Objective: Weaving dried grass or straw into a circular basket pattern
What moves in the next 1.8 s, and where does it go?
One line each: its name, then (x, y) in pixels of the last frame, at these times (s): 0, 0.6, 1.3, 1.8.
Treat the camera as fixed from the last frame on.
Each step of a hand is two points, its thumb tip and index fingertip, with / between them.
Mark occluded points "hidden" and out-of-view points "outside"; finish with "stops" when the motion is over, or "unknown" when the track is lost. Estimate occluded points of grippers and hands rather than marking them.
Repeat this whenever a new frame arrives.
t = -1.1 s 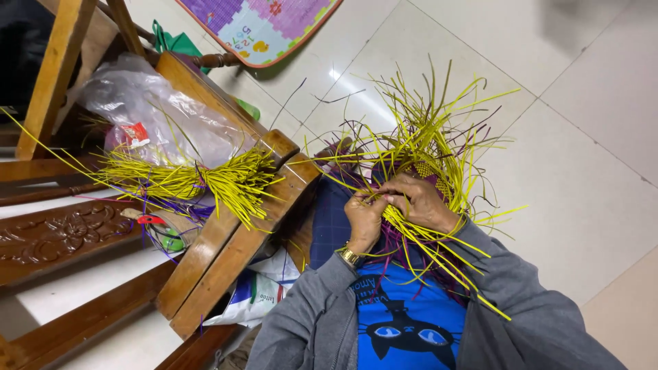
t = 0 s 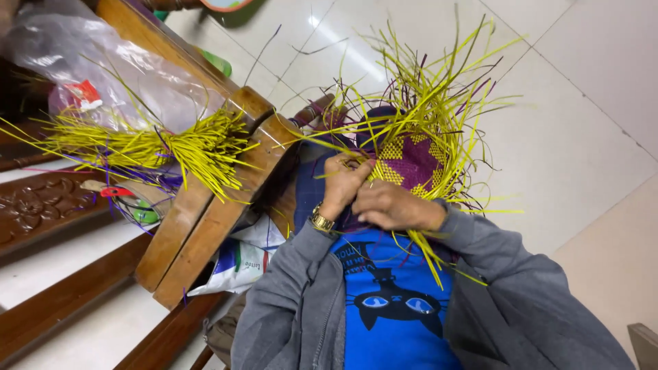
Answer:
yellow and purple woven straw basket: (409, 164) (414, 163) (409, 158) (407, 147)
left hand: (372, 163)/(366, 161) (362, 174)/(369, 174) (364, 171)/(365, 173) (361, 178)/(363, 180)
right hand: (356, 216)/(355, 215) (380, 163)/(376, 155) (381, 165)/(377, 160) (367, 169)/(363, 166)

